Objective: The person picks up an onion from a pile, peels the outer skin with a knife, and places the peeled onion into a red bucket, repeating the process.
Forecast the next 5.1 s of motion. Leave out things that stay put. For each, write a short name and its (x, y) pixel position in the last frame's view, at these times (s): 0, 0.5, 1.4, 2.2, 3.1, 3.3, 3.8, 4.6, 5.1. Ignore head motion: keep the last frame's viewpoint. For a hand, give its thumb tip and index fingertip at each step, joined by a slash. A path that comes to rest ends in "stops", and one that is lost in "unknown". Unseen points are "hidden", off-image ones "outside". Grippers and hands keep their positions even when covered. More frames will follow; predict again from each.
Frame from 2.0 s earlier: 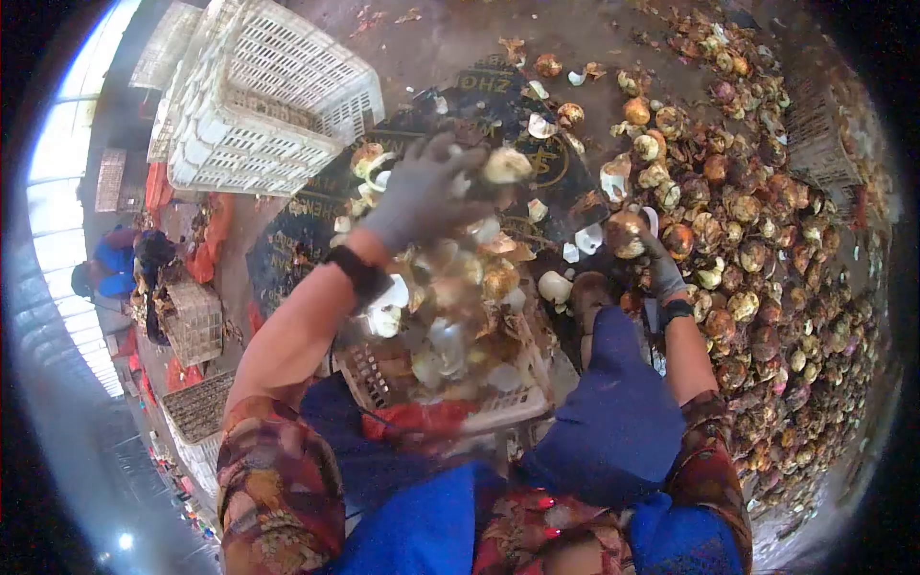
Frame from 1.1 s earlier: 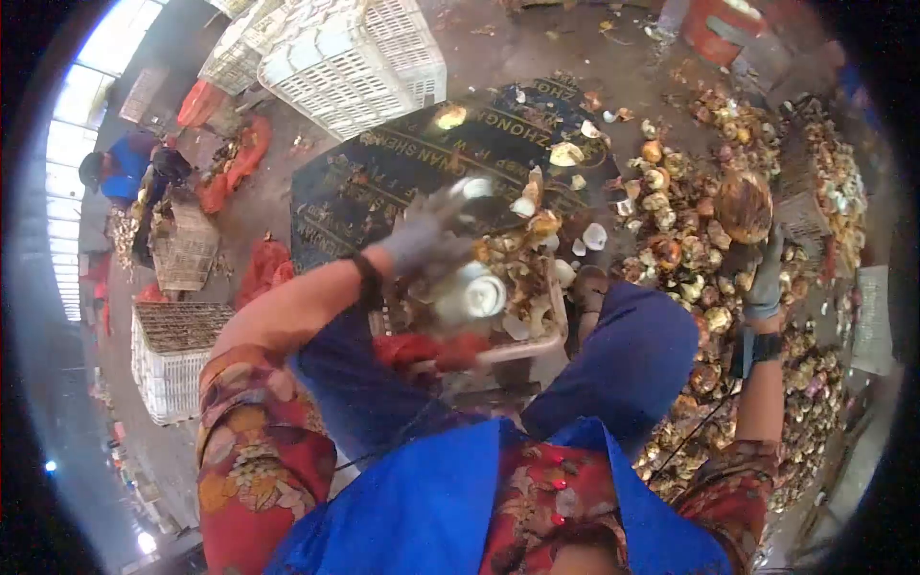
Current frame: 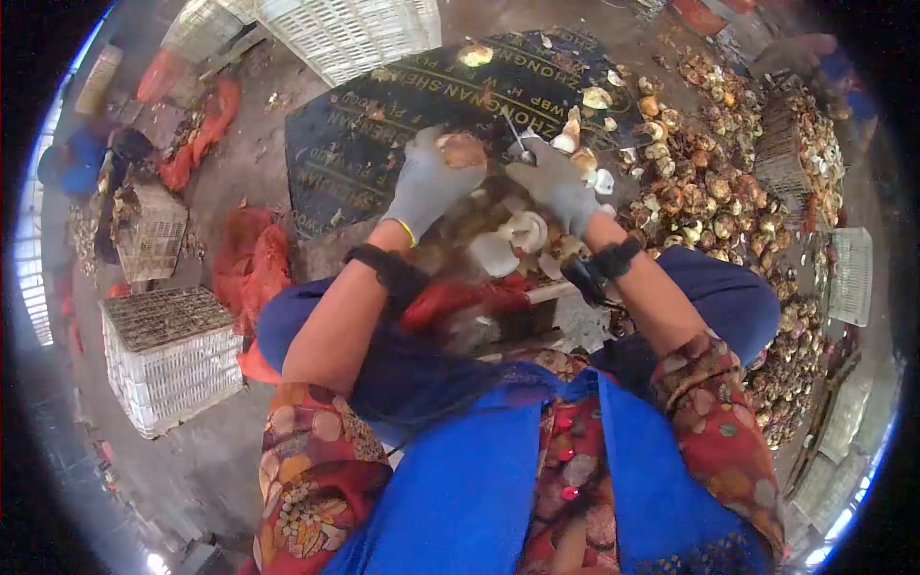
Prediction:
large yellow onion: (460, 152) (469, 152) (468, 155) (467, 158) (472, 143) (473, 136) (469, 142) (461, 136) (449, 149)
curved knife with wooden handle: (519, 142) (510, 153) (487, 163) (488, 153) (521, 164) (501, 183) (540, 174) (485, 115) (525, 120)
left hand: (481, 170)/(436, 127) (485, 176)/(442, 127) (485, 181)/(442, 134) (487, 183)/(447, 134) (486, 167)/(456, 114) (483, 162)/(457, 115) (470, 170)/(454, 125) (489, 162)/(446, 132) (468, 177)/(433, 125)
right hand: (509, 165)/(516, 154) (505, 181)/(513, 176) (498, 184)/(503, 179) (482, 178)/(494, 170) (495, 136)/(491, 143) (478, 151)/(479, 168) (531, 141)/(531, 143) (465, 130)/(472, 120) (514, 135)/(518, 133)

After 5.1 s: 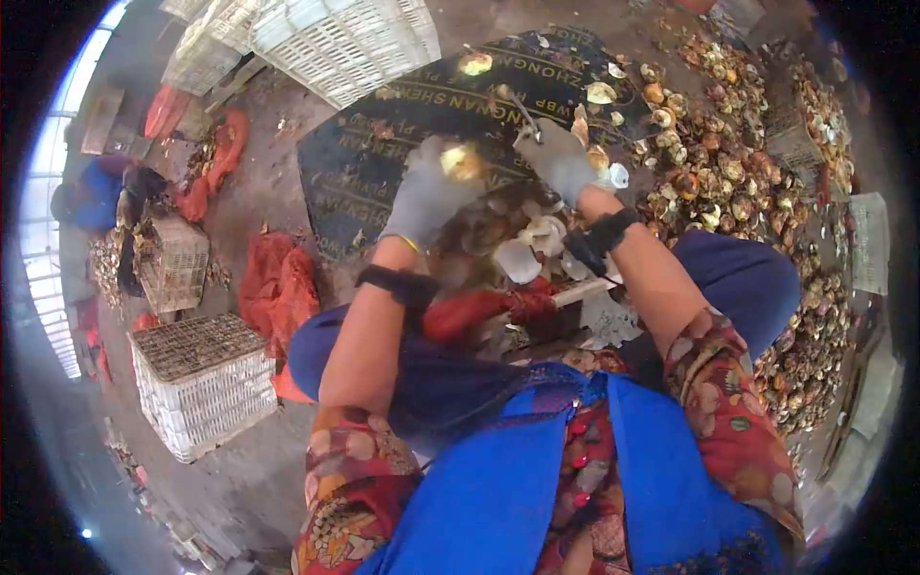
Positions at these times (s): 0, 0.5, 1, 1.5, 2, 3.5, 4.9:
large yellow onion: (460, 162) (457, 169) (456, 167) (456, 162) (455, 165) (487, 86) (513, 117)
curved knife with wooden handle: (532, 125) (475, 175) (470, 169) hidden hidden (522, 54) (578, 129)
left hand: (482, 188)/(442, 140) (471, 192)/(439, 152) (468, 187)/(438, 157) (481, 172)/(440, 149) (473, 181)/(436, 158) (469, 83)/(493, 71) (525, 110)/(518, 84)
right hand: (523, 141)/(527, 138) (493, 203)/(491, 191) (482, 194)/(490, 180) (486, 175)/(482, 171) (492, 189)/(491, 181) (502, 106)/(499, 52) (549, 76)/(518, 80)

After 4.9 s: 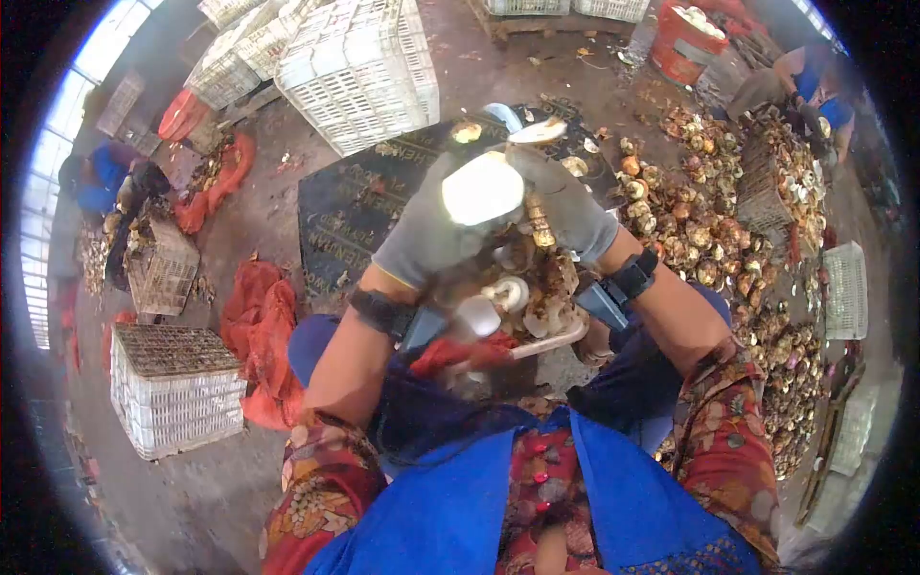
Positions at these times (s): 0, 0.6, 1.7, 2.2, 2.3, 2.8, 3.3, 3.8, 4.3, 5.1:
large yellow onion: (483, 188) (481, 171) (459, 147) (456, 150) (462, 154) (470, 149) (466, 160) (462, 155) (425, 143) (442, 157)
curved knife with wooden handle: (533, 201) (539, 182) (508, 169) (549, 115) (541, 121) (567, 113) (527, 166) (525, 168) (498, 160) (492, 167)
left hand: (491, 184)/(492, 160) (498, 181)/(475, 143) (449, 146)/(456, 127) (454, 158)/(455, 124) (457, 160)/(455, 123) (441, 152)/(469, 126) (460, 156)/(466, 128) (458, 149)/(465, 125) (452, 145)/(435, 126) (477, 174)/(460, 143)
right hand: (513, 157)/(490, 158) (526, 143)/(512, 145) (539, 183)/(528, 165) (532, 142)/(530, 122) (519, 148)/(517, 129) (539, 136)/(543, 144) (533, 192)/(535, 186) (527, 197)/(527, 191) (528, 183)/(531, 175) (523, 188)/(517, 178)

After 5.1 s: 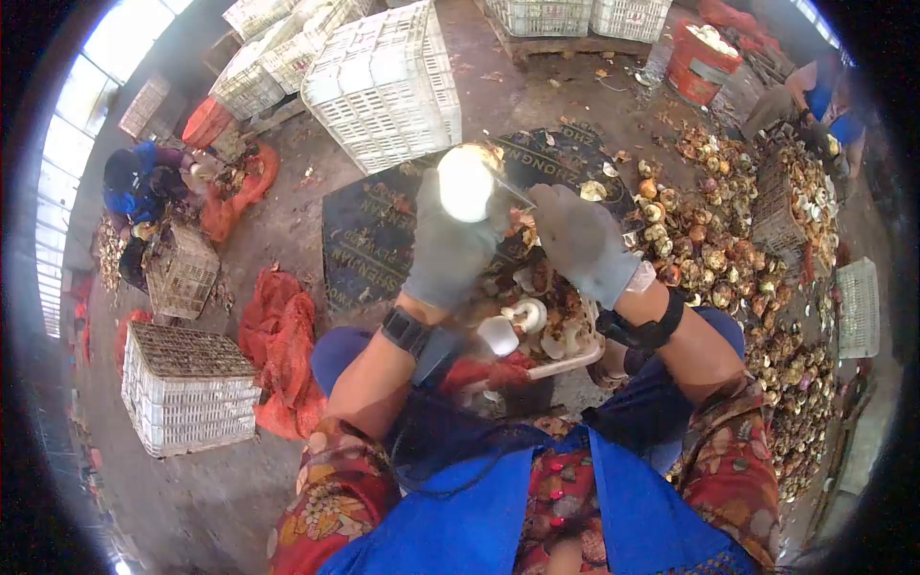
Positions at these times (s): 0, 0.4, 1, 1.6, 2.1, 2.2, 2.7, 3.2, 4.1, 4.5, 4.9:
large yellow onion: (469, 183) (468, 183) (479, 189) (510, 213) (522, 219) (524, 224) (517, 216) (496, 198) (456, 186) (516, 224) (625, 132)
curved knife with wooden handle: (516, 193) (516, 196) (536, 198) (539, 175) (562, 216) (564, 223) (565, 162) (580, 163) (605, 227) (553, 192) (676, 336)
left hand: (502, 200)/(487, 169) (500, 195)/(482, 167) (491, 196)/(493, 170) (501, 208)/(522, 193) (511, 207)/(543, 196) (514, 212)/(543, 202) (528, 222)/(534, 192) (493, 222)/(495, 163) (485, 202)/(499, 179) (488, 197)/(531, 202) (447, 171)/(506, 200)
right hand: (545, 213)/(540, 204) (535, 219)/(529, 210) (529, 226)/(522, 221) (528, 202)/(528, 179) (539, 189)/(524, 185) (536, 197)/(524, 194) (537, 196)/(533, 176) (567, 175)/(549, 174) (580, 195)/(555, 194) (540, 219)/(528, 189) (641, 171)/(632, 125)

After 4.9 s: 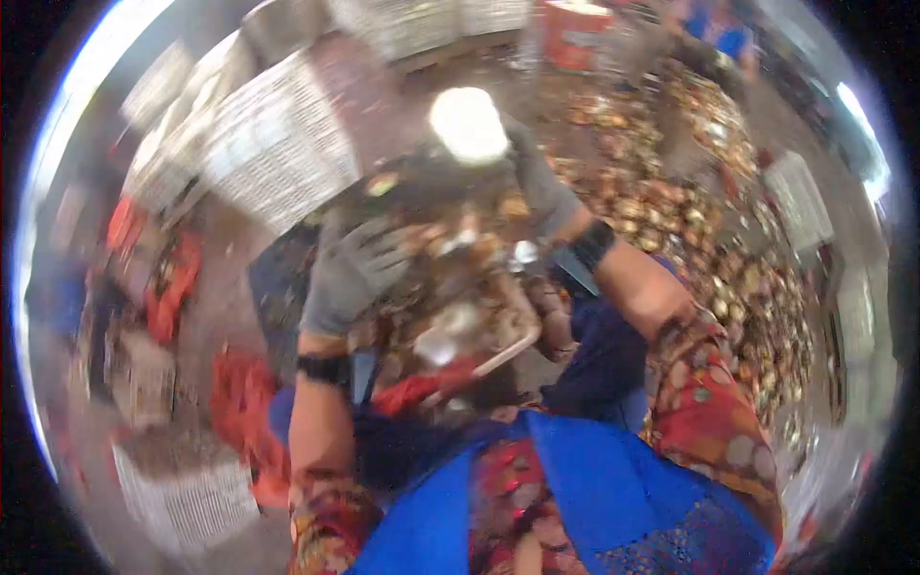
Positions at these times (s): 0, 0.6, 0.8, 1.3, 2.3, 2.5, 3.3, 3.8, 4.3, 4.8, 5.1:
large yellow onion: (469, 125) (730, 345) (695, 417) (748, 543) hidden hidden hidden hidden hidden hidden hidden
curved knife with wooden handle: (590, 290) (720, 378) hidden hidden (669, 339) (670, 320) (651, 135) (386, 238) (395, 285) (386, 286) (384, 283)
small brown onion: hidden hidden hidden hidden (662, 351) (658, 359) (625, 154) (371, 251) (365, 292) (369, 289) (371, 287)
left hand: (330, 214)/(390, 222) (411, 248)/(432, 259) (448, 293)/(459, 281) (454, 299)/(459, 291) (450, 291)/(457, 289) (452, 291)/(459, 288) (422, 239)/(430, 231) (376, 273)/(371, 248) (384, 306)/(343, 270) (382, 303)/(347, 271) (384, 297)/(353, 270)
right hand: (491, 154)/(477, 116) (746, 341)/(726, 333) (718, 413)/(702, 406) (765, 551)/(761, 543) (661, 355)/(672, 339) (659, 367)/(664, 356) (635, 155)/(609, 146) (371, 264)/(372, 266) (399, 299)/(393, 286) (396, 300)/(402, 296) (402, 301)/(406, 299)

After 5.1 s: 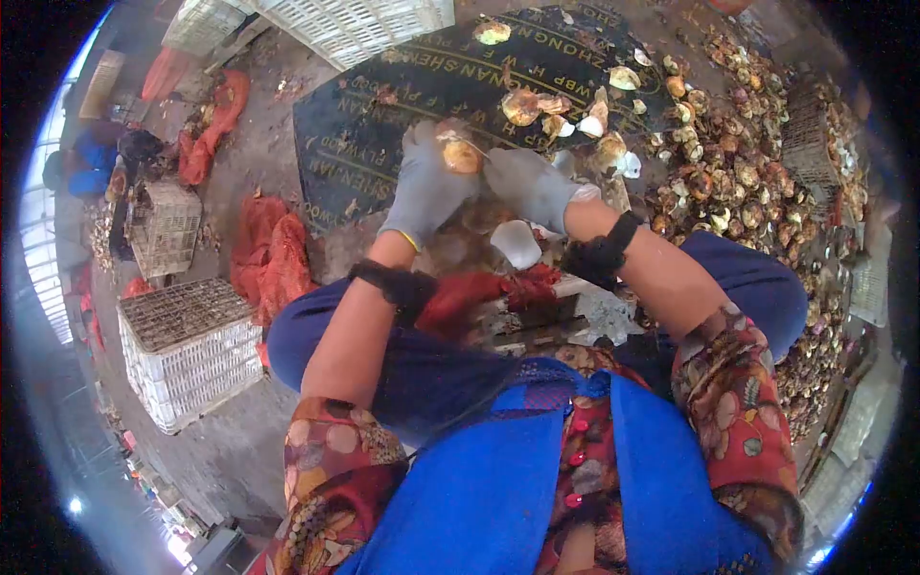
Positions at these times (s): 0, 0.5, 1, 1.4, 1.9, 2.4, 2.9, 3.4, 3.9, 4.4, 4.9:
curved knife with wooden handle: (477, 151) (478, 153) (478, 154) (479, 156) (466, 117) (534, 140) (522, 138) (574, 101) (542, 166) (560, 141) (532, 147)
small brown onion: (459, 152) (459, 148) (458, 144) (457, 149) (456, 152) (476, 132) (479, 128) (482, 120) (489, 138) (499, 136) (500, 136)
left hand: (474, 170)/(439, 126) (477, 162)/(438, 124) (478, 159)/(439, 118) (475, 165)/(436, 118) (473, 171)/(434, 122) (501, 159)/(451, 103) (486, 151)/(429, 96) (503, 140)/(481, 102) (491, 134)/(472, 113) (521, 161)/(477, 107) (531, 160)/(463, 100)
right hand: (495, 181)/(501, 179) (494, 168)/(499, 171) (488, 175)/(494, 174) (487, 194)/(487, 191) (459, 155)/(470, 140) (514, 101)/(507, 105) (498, 97)/(478, 98) (566, 139)/(580, 120) (513, 129)/(510, 125) (529, 127)/(526, 125) (542, 173)/(544, 161)

